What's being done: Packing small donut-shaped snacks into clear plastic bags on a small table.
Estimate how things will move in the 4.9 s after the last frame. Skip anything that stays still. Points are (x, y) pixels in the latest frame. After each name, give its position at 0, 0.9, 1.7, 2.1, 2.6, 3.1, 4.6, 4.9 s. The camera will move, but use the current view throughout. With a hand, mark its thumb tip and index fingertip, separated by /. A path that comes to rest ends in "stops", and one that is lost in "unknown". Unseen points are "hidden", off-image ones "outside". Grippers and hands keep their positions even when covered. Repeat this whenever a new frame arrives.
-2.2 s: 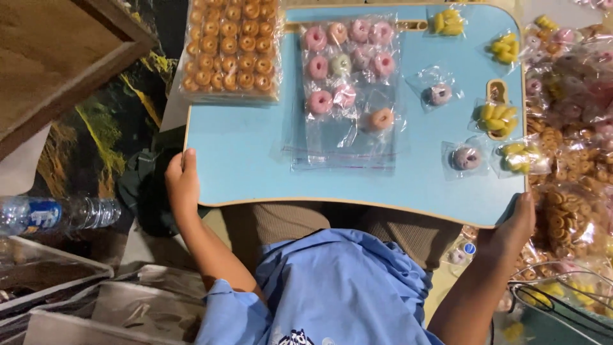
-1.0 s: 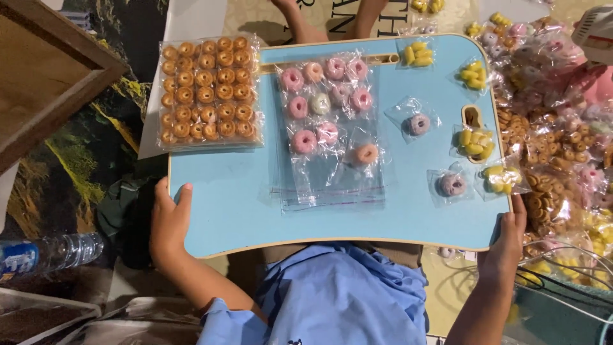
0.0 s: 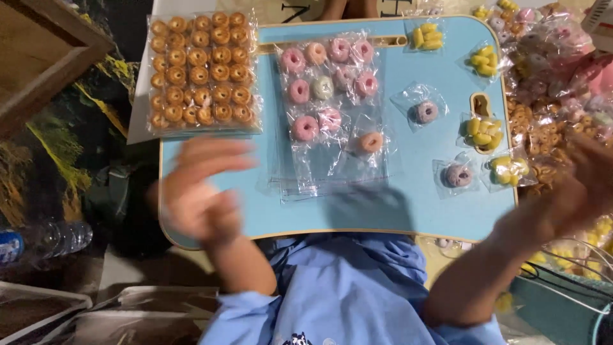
wrapped peach donut snack: (371, 142) (372, 115) (367, 104) (371, 99) (369, 102) (363, 111) (384, 97) (378, 101)
left hand: (230, 190)/(243, 165) (367, 118)/(364, 83) (352, 102)/(353, 93) (354, 104)/(352, 94) (350, 97)/(347, 79) (353, 100)/(350, 92) (343, 99)/(352, 81) (361, 113)/(349, 76)
right hand: (567, 173)/(583, 155) (380, 114)/(384, 86) (386, 103)/(391, 95) (379, 114)/(386, 95) (389, 101)/(388, 95) (384, 104)/(383, 98) (395, 114)/(392, 101) (382, 119)/(390, 126)

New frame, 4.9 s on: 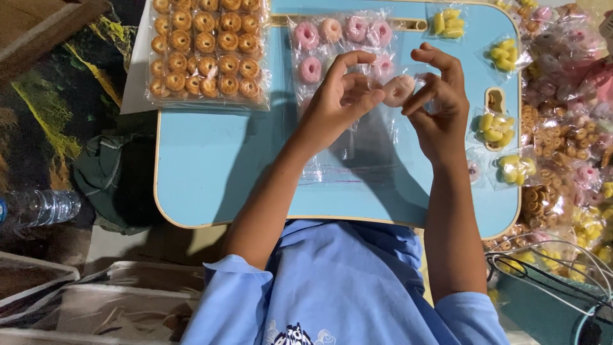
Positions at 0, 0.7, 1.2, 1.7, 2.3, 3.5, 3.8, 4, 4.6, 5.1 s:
wrapped peach donut snack: (398, 90) (391, 80) (388, 85) (385, 91) (377, 87) (385, 76) (388, 76) (391, 75) (394, 74) (395, 73)
left hand: (381, 102)/(371, 59) (382, 100)/(377, 73) (381, 104)/(379, 75) (378, 96)/(371, 71) (365, 80)/(360, 72) (367, 83)/(363, 67) (364, 81)/(363, 68) (364, 81)/(365, 69) (362, 88)/(366, 67) (362, 89)/(366, 66)
right hand: (400, 111)/(409, 118) (392, 101)/(408, 75) (397, 97)/(409, 80) (409, 85)/(413, 82) (403, 93)/(405, 74) (412, 83)/(415, 74) (418, 81)/(419, 73) (421, 78)/(422, 71) (426, 76)/(426, 70) (427, 76)/(426, 69)

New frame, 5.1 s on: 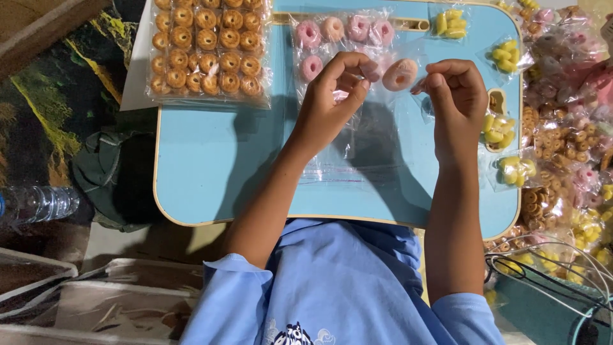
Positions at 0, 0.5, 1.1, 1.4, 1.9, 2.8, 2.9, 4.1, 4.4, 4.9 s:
wrapped peach donut snack: (400, 75) (394, 85) (438, 74) (452, 72) (471, 73) (353, 163) (359, 161) (350, 110) (348, 110) (343, 108)
left hand: (367, 90)/(372, 67) (373, 90)/(371, 79) (380, 114)/(380, 75) (335, 162)/(364, 137) (353, 149)/(347, 146) (351, 146)/(344, 143) (350, 145)/(343, 138) (306, 113)/(316, 94) (327, 118)/(325, 108) (331, 122)/(333, 113)
right hand: (432, 78)/(431, 71) (422, 83)/(424, 73) (435, 73)/(463, 44) (446, 70)/(512, 30) (487, 72)/(502, 52) (342, 215)/(345, 174) (345, 214)/(352, 169) (340, 153)/(358, 106) (346, 148)/(348, 113) (339, 147)/(347, 112)

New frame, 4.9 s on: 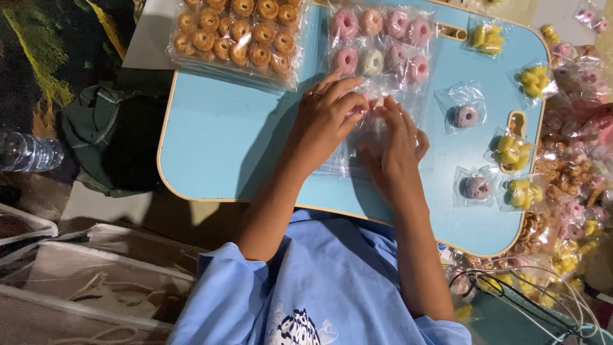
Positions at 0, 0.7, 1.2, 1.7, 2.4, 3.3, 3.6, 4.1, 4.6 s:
wrapped peach donut snack: (379, 104) (390, 101) (399, 102) stops
wrapped purple donut snack: (476, 188) (476, 188) (476, 188) (469, 205) (453, 64) (435, 70) (431, 67) (419, 84) (428, 88)
clear plastic bag of pastel donuts: (375, 91) (380, 91) (390, 91) stops
left hand: (360, 116)/(365, 108) (363, 123)/(385, 104) (369, 126)/(388, 112) (381, 125)/(395, 117) (421, 92)/(446, 39) (422, 77)/(426, 60) (417, 58)/(412, 45) (419, 65)/(418, 57) (425, 75)/(421, 59)
right hand: (363, 144)/(380, 110) (364, 147)/(388, 112) (433, 223)/(439, 192) (462, 206)/(484, 184) (469, 78)/(480, 50) (473, 65)/(470, 63) (481, 62)/(476, 55) (456, 71)/(454, 72) (489, 66)/(467, 78)

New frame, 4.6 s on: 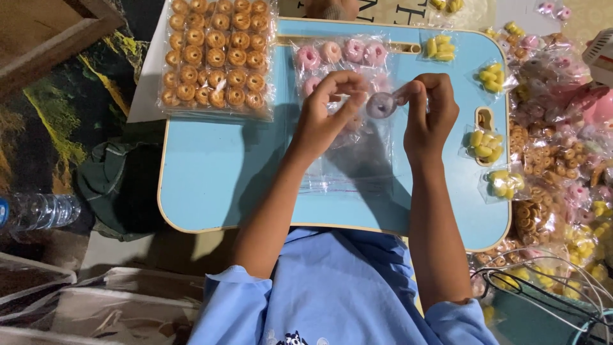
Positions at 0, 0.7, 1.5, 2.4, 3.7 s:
wrapped purple donut snack: (380, 105) (373, 86) (376, 85) (376, 97) (390, 109)
left hand: (366, 97)/(363, 84) (353, 86)/(347, 90) (357, 90)/(357, 90) (372, 102)/(365, 87) (378, 108)/(372, 97)
right hand: (418, 80)/(406, 92) (391, 90)/(383, 103) (405, 86)/(392, 92) (396, 82)/(398, 90) (421, 79)/(417, 86)

